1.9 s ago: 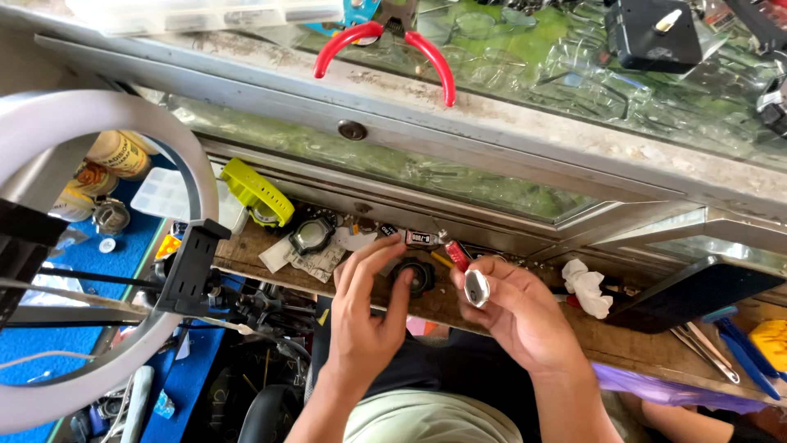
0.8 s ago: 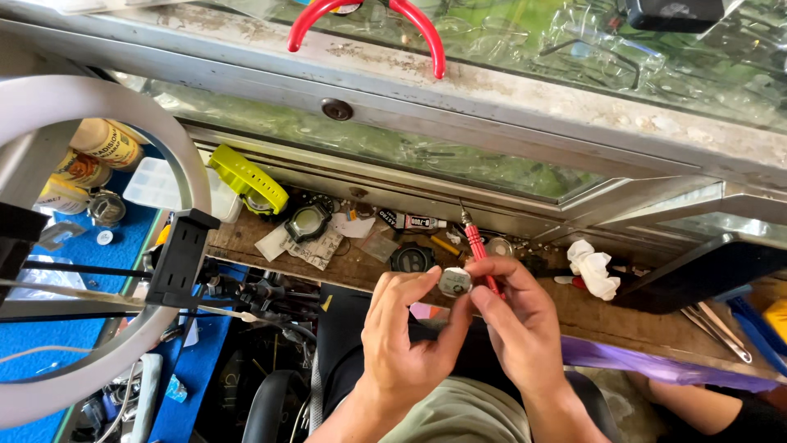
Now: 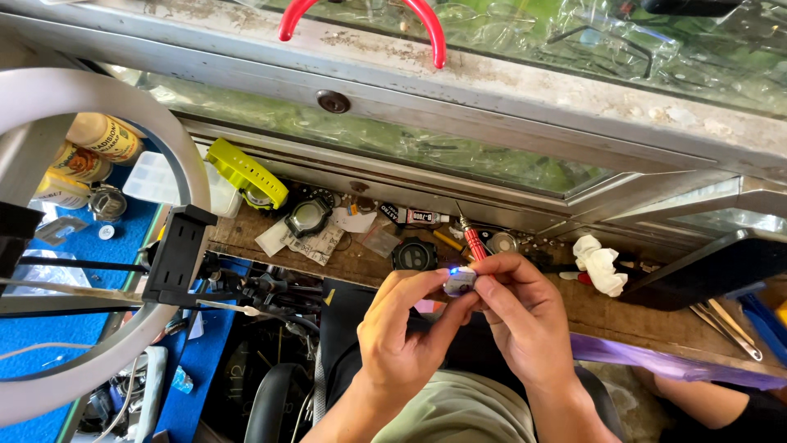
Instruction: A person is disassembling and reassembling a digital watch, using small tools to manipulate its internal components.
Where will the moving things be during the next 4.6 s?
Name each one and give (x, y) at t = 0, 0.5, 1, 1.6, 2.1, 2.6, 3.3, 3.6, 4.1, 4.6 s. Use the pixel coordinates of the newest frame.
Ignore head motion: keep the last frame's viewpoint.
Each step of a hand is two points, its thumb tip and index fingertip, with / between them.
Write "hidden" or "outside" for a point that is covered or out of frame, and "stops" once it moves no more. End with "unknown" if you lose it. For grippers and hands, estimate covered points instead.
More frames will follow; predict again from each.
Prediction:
round digital watch module: (459, 282) (460, 279) (461, 278) (459, 278) (457, 279) (456, 279) (450, 284) (439, 280) (443, 283) (443, 286)
left hand: (470, 296)/(443, 277) (474, 293)/(451, 273) (472, 293)/(446, 274) (471, 293)/(446, 274) (468, 293)/(441, 273) (466, 295)/(440, 274) (462, 300)/(435, 274) (447, 298)/(425, 271) (443, 301)/(437, 267) (441, 306)/(440, 269)
right hand: (483, 282)/(476, 273) (484, 280)/(477, 273) (485, 280)/(475, 271) (483, 281)/(476, 272) (481, 281)/(474, 271) (483, 280)/(472, 271) (478, 283)/(471, 269) (466, 286)/(448, 283) (448, 300)/(447, 280) (451, 296)/(448, 283)

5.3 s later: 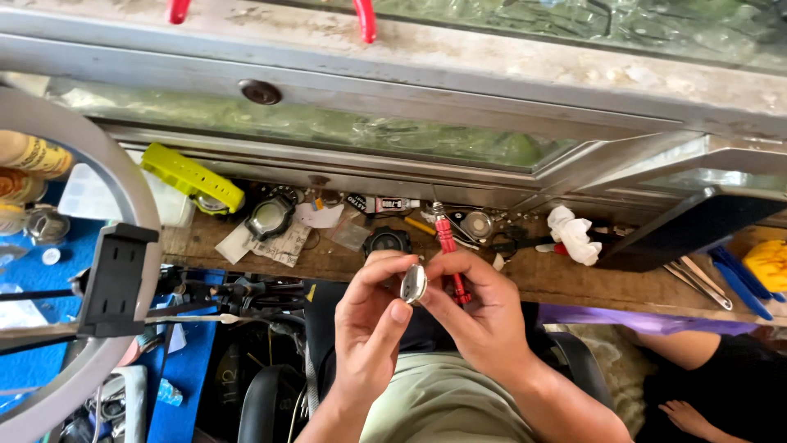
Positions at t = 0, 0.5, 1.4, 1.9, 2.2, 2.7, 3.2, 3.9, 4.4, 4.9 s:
round digital watch module: (413, 283) (412, 286) (386, 273) (381, 275) (383, 276) (381, 254) (380, 266) (385, 271) stops
red precision screwdriver: (446, 241) (433, 239) (420, 210) (422, 219) (424, 218) (420, 212) (425, 216) (434, 219) stops
black watch case: (387, 242) (387, 242) (387, 242) (387, 242) (387, 242) (384, 248) (395, 250) (393, 266) stops
left hand: (401, 305)/(411, 264) (392, 305)/(415, 267) (389, 287)/(378, 259) (390, 286)/(369, 260) (395, 285)/(374, 264) (368, 277)/(346, 240) (387, 280)/(359, 231) (388, 291)/(369, 246) (384, 290)/(370, 251) (385, 289)/(372, 252)
right hand: (422, 288)/(427, 278) (422, 287)/(425, 281) (409, 271)/(410, 262) (405, 276)/(400, 261) (405, 267)/(402, 263) (399, 255)/(402, 252) (395, 263)/(401, 256) (401, 272)/(409, 262) stops

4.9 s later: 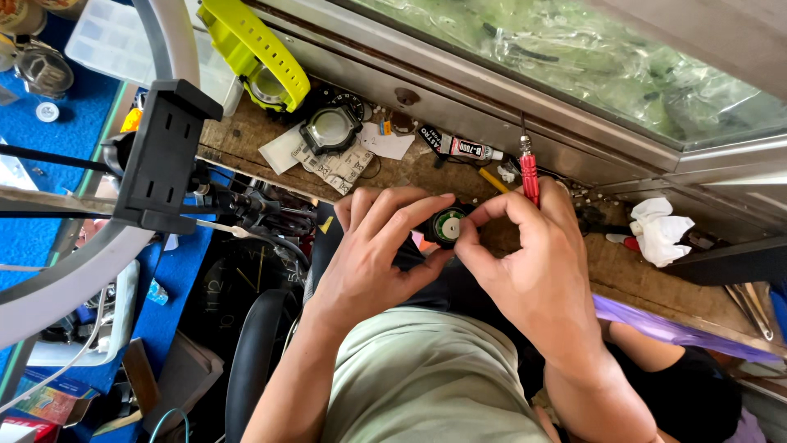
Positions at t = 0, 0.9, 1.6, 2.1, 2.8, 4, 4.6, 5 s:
round digital watch module: (449, 225) (448, 219) (450, 218) (450, 219) (448, 218) (449, 220) (450, 214) (446, 207)
red precision screwdriver: (530, 176) (524, 181) (524, 182) (527, 183) (526, 181) (511, 180) (533, 178) (548, 212)
black watch case: (445, 225) (447, 219) (450, 218) (450, 218) (448, 218) (449, 220) (450, 213) (448, 206)
left hand: (449, 244)/(449, 200) (448, 239)/(452, 222) (447, 238)/(448, 220) (450, 239)/(446, 215) (449, 238)/(450, 225) (454, 240)/(449, 221) (449, 233)/(449, 217) (442, 227)/(454, 209)
right hand: (469, 226)/(480, 220) (464, 224)/(470, 213) (467, 221)/(469, 214) (469, 223)/(471, 217) (470, 222)/(469, 205) (467, 219)/(467, 210) (517, 216)/(498, 203) (561, 232)/(569, 198)

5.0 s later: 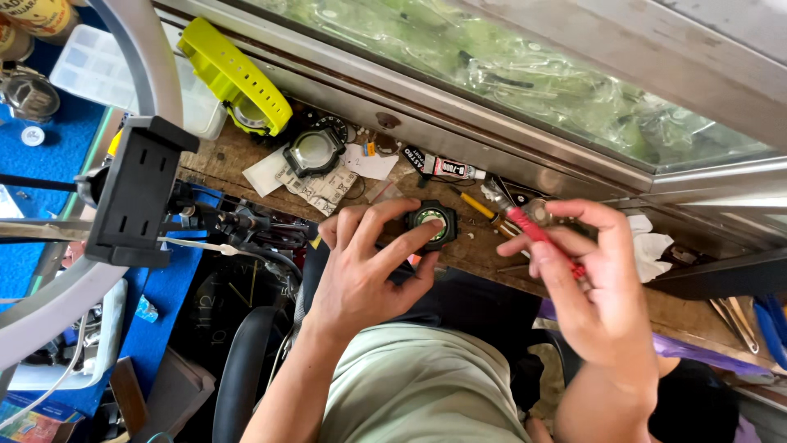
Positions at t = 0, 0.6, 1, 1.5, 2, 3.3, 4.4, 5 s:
red precision screwdriver: (531, 230) (624, 257) (647, 251) (584, 237) (591, 235) (491, 258) (507, 227) (493, 221)
left hand: (428, 245)/(439, 228) (433, 243)/(443, 228) (434, 242)/(441, 229) (435, 246)/(430, 216) (434, 246)/(437, 223) (434, 250)/(421, 218) (432, 248)/(436, 228) (433, 247)/(435, 227)
right hand: (544, 251)/(551, 217) (644, 260)/(615, 244) (623, 241)/(601, 238) (562, 237)/(561, 217) (565, 231)/(564, 219) (482, 257)/(468, 234) (500, 225)/(489, 221) (484, 219)/(475, 217)

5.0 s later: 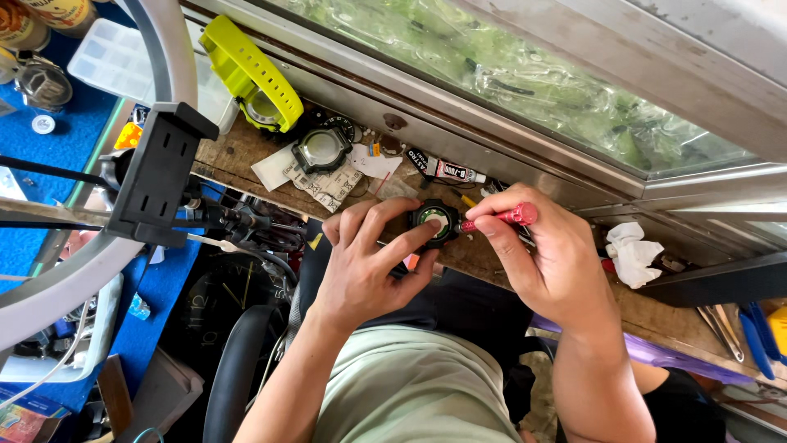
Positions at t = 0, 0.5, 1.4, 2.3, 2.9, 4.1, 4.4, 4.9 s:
red precision screwdriver: (494, 220) (493, 221) (484, 222) (474, 220) (479, 221) (483, 207) stops
left hand: (434, 246)/(437, 226) (434, 247)/(437, 227) (434, 247)/(437, 227) (433, 244)/(439, 224) (432, 244)/(438, 226) (443, 239)/(430, 201) (444, 239)/(429, 199) (437, 239)/(429, 193)
right hand: (486, 217)/(477, 216) (482, 219)/(477, 218) (460, 235)/(485, 210) (473, 227)/(471, 204) (468, 231)/(503, 225) (473, 216)/(504, 207) (470, 212)/(518, 218) (464, 219)/(512, 216)

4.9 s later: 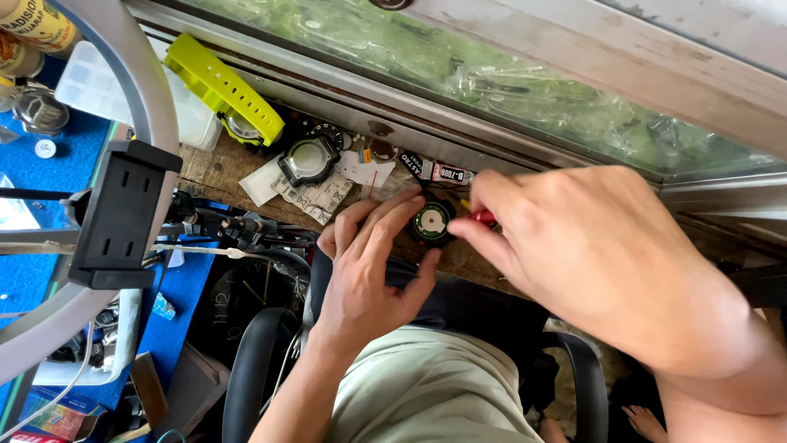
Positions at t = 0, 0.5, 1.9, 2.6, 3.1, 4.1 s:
left hand: (433, 248)/(420, 201) (445, 252)/(417, 198) (426, 249)/(430, 229) (422, 250)/(431, 228) (411, 255)/(434, 232) (422, 252)/(433, 224)
right hand: (457, 229)/(510, 223) (464, 238)/(495, 229) (477, 222)/(510, 221) (462, 223)/(516, 227) (471, 238)/(498, 229) (475, 232)/(490, 220)

